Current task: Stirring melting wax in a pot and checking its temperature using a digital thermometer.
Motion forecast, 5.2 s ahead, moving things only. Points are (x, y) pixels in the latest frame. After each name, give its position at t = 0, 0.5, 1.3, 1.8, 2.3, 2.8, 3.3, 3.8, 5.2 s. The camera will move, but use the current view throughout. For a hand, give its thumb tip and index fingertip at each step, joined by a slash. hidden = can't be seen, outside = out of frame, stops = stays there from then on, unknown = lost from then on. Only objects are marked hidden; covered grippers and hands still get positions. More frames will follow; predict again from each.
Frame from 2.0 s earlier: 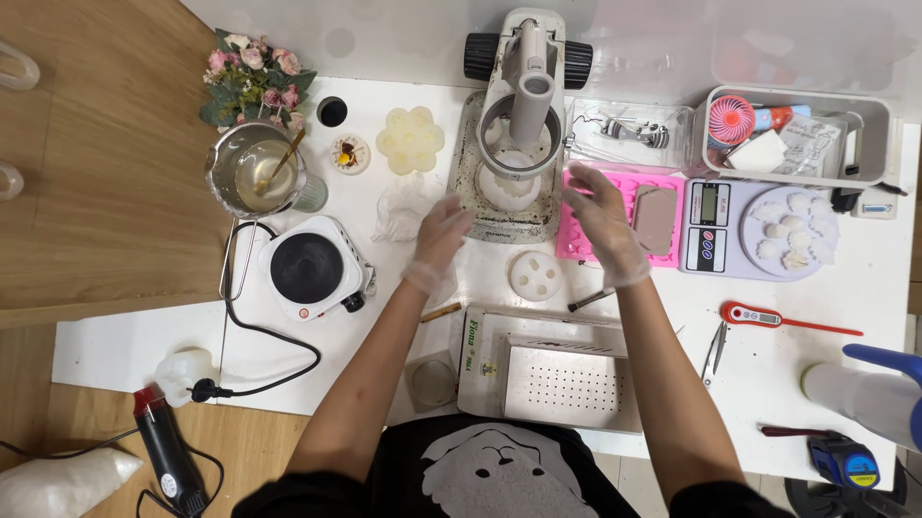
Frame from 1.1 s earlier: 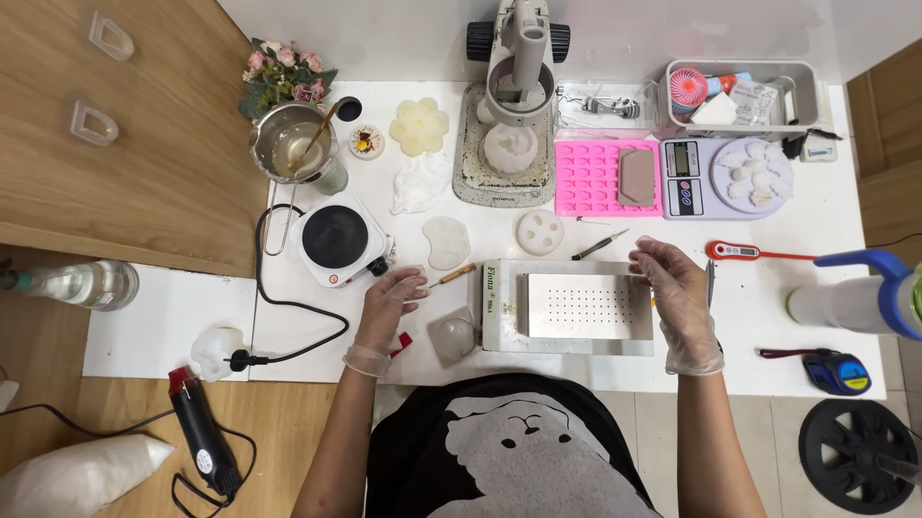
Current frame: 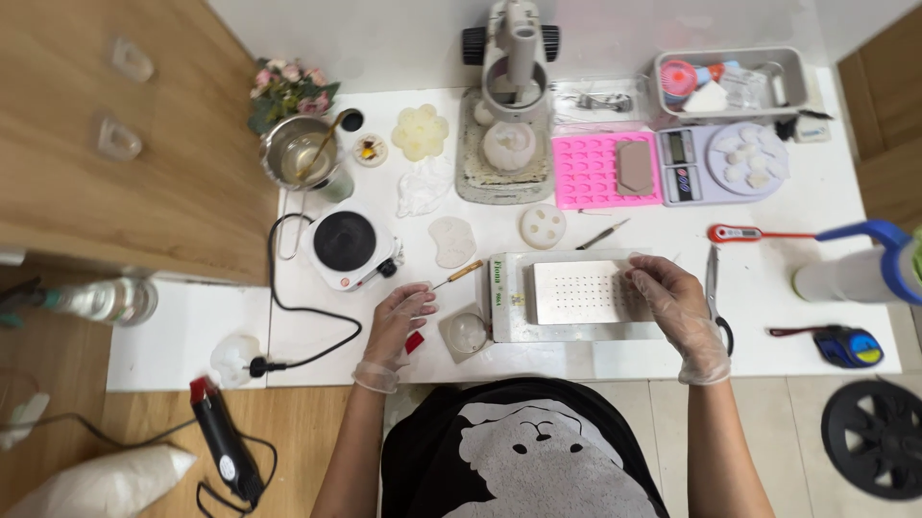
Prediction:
red digital probe thermometer: (738, 233) (738, 233) (738, 233) (703, 240) (777, 171) (535, 244) (315, 199) (300, 99) (300, 115)
thin red probe cover: (788, 235) (788, 235) (788, 235) (777, 241) (644, 209) (427, 322) (148, 319) (120, 285) (131, 262)
left hand: (422, 293)/(428, 289) (412, 280)/(420, 272) (416, 302)/(422, 292) (393, 317)/(396, 309) (554, 264)/(495, 219) (410, 327)/(412, 329) (201, 336)/(220, 335) (192, 303)/(211, 303) (201, 288)/(217, 288)
right hand: (637, 275)/(631, 263) (678, 311)/(675, 297) (678, 290)/(687, 260) (703, 249)/(698, 228) (795, 180)/(795, 139) (571, 208)/(540, 214) (382, 214)/(367, 184) (319, 92)/(315, 85) (318, 122)/(318, 111)

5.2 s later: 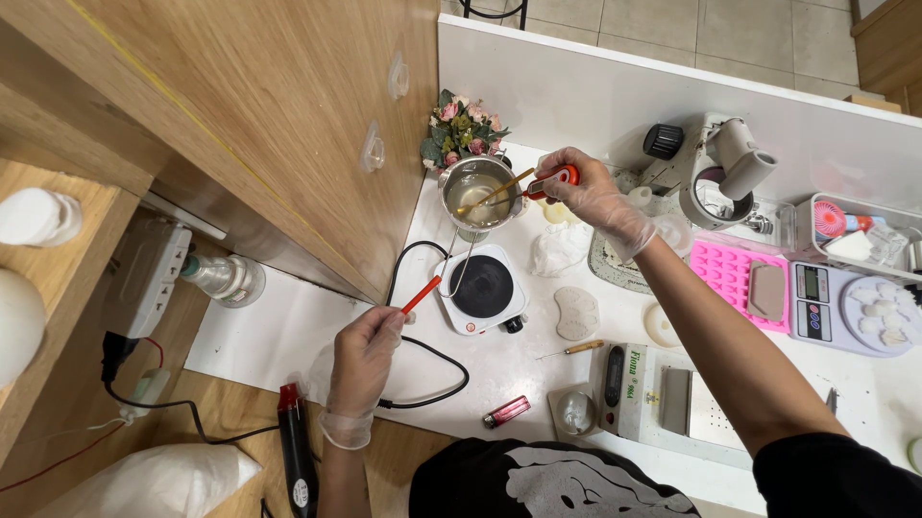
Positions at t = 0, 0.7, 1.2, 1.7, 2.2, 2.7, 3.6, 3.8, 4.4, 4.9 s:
red digital probe thermometer: (547, 181) (544, 185) (546, 187) (539, 189) (537, 189) (540, 187) (541, 189) (548, 193) (545, 200) (541, 206)
right hand: (543, 186)/(543, 175) (542, 189)/(541, 174) (547, 188)/(541, 172) (537, 195)/(533, 179) (535, 194)/(529, 177) (538, 191)/(536, 175) (538, 191)/(536, 179) (550, 191)/(549, 183) (547, 200)/(545, 194) (542, 209)/(538, 197)

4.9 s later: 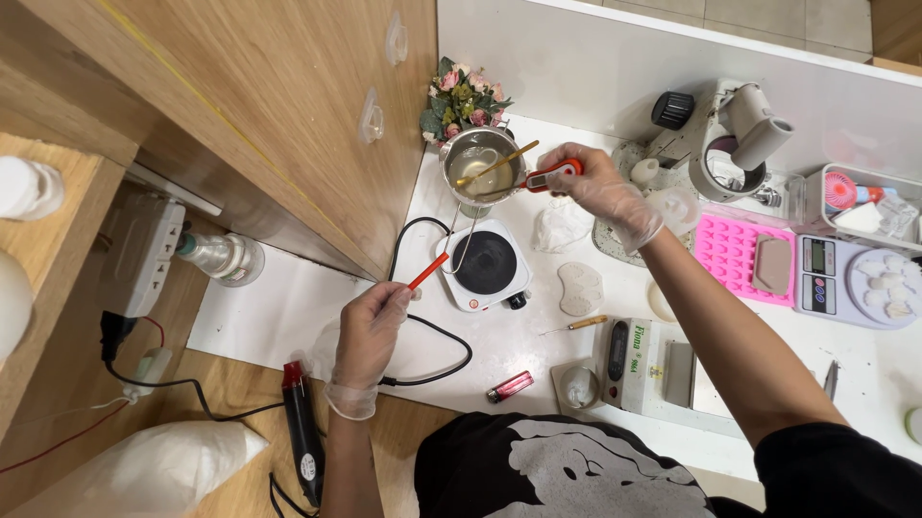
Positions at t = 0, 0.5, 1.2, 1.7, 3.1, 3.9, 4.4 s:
red digital probe thermometer: (547, 176) (553, 159) (551, 169) (545, 179) (599, 183) (740, 278) (759, 252)
thin red probe cover: (428, 272) (429, 272) (425, 273) (428, 271) (440, 265) (533, 292) (611, 330)
left hand: (407, 293)/(416, 296) (408, 293)/(416, 294) (405, 293)/(414, 293) (407, 292)/(415, 293) (418, 286)/(425, 288) (511, 306)/(513, 311) (592, 350)/(589, 353)
right hand: (548, 180)/(544, 168) (547, 166)/(546, 156) (556, 181)/(552, 165) (564, 195)/(538, 186) (621, 184)/(611, 176) (774, 291)/(752, 271) (784, 258)/(770, 247)

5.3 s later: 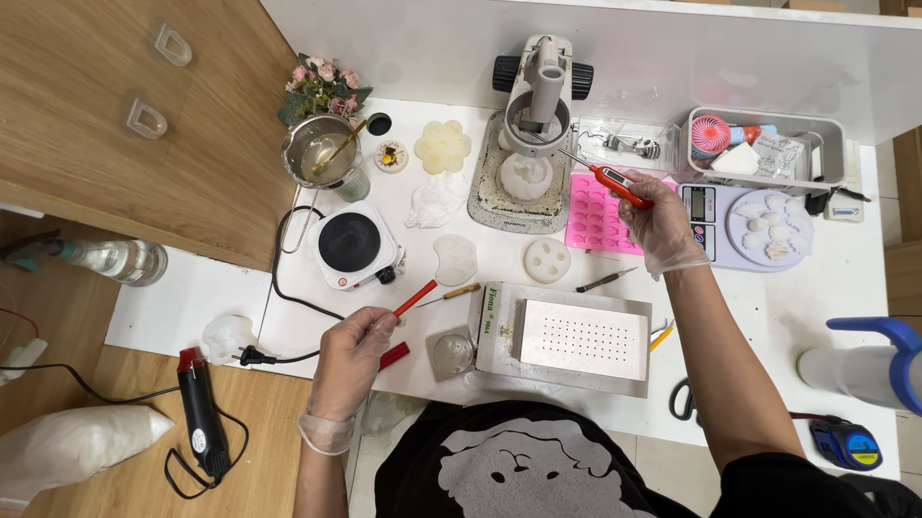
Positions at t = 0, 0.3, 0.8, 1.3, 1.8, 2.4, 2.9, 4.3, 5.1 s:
red digital probe thermometer: (615, 184) (618, 184) (616, 194) (584, 211) (387, 116) (342, 134) (381, 149) (400, 123) (370, 126)
thin red probe cover: (413, 299) (414, 296) (417, 294) (417, 286) (343, 301) (283, 305) (279, 297) (375, 309) (338, 321)
left hand: (389, 320)/(399, 322) (389, 317)/(399, 321) (392, 314)/(401, 318) (392, 307)/(400, 312) (319, 322)/(328, 327) (259, 325)/(273, 325) (253, 318)/(266, 321) (352, 329)/(363, 336) (317, 344)/(329, 347)
right hand: (638, 186)/(624, 176) (639, 187)/(627, 175) (638, 196)/(624, 186) (610, 216)/(599, 203) (409, 107)/(397, 98) (350, 137)/(340, 126) (386, 150)/(384, 140) (412, 117)/(405, 107) (383, 125)/(377, 116)

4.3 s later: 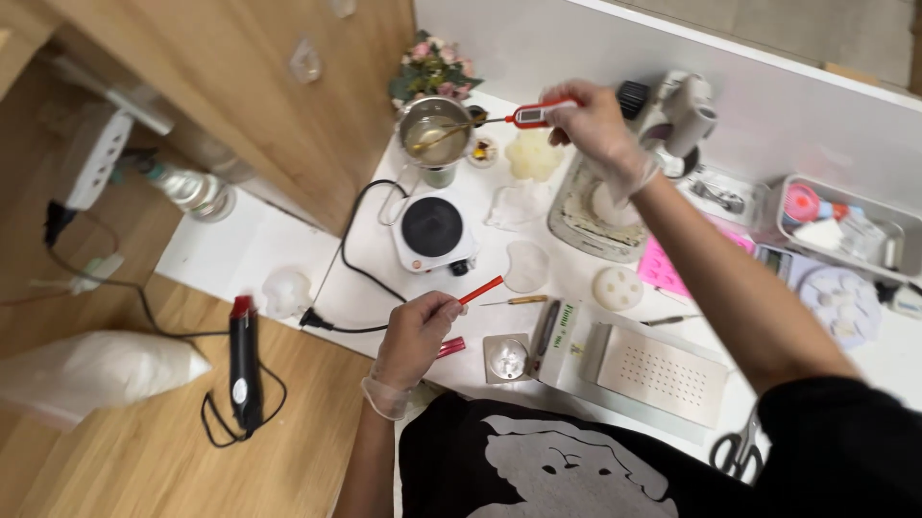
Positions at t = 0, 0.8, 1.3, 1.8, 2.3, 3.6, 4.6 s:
red digital probe thermometer: (536, 115) (513, 112) (710, 248) (720, 224) (746, 243) (728, 209) (724, 225)
thin red probe cover: (480, 291) (439, 295) (499, 280) (545, 271) (553, 264) stops
left hand: (456, 305)/(461, 314) (417, 314)/(423, 319) (474, 294)/(476, 298) (524, 280)/(520, 284) (532, 272)/(529, 277) stops
right hand: (552, 111)/(544, 101) (530, 114)/(522, 104) (731, 257)/(724, 243) (735, 231)/(730, 219) (761, 248)/(755, 235) (728, 224)/(739, 200) (731, 234)/(737, 216)

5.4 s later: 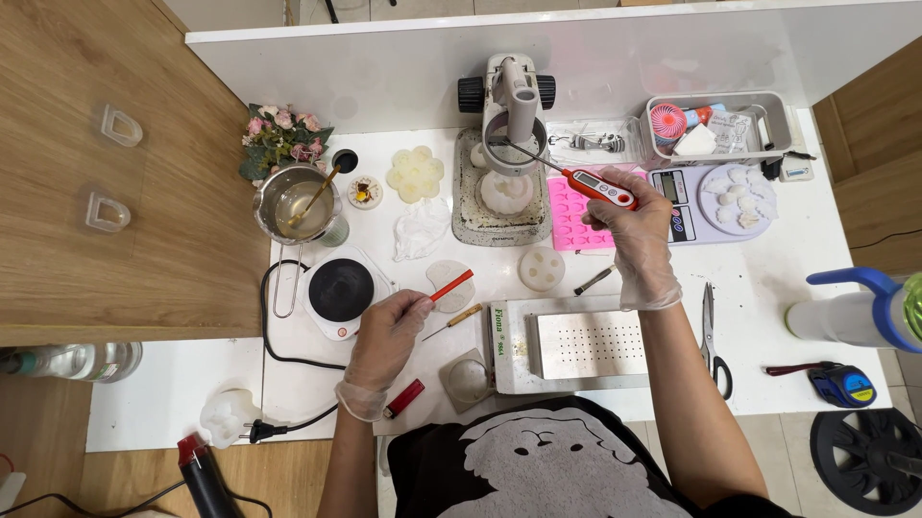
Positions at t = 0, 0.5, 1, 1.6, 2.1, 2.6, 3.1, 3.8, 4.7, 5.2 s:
right hand: (591, 203)/(600, 173) (598, 197)/(605, 176) (603, 185)/(601, 189) (600, 175)/(593, 185) (612, 170)/(604, 165) (595, 204)/(601, 171) (602, 200)/(605, 177) (611, 180)/(602, 195) (614, 178)/(603, 199) (610, 182)/(605, 202)

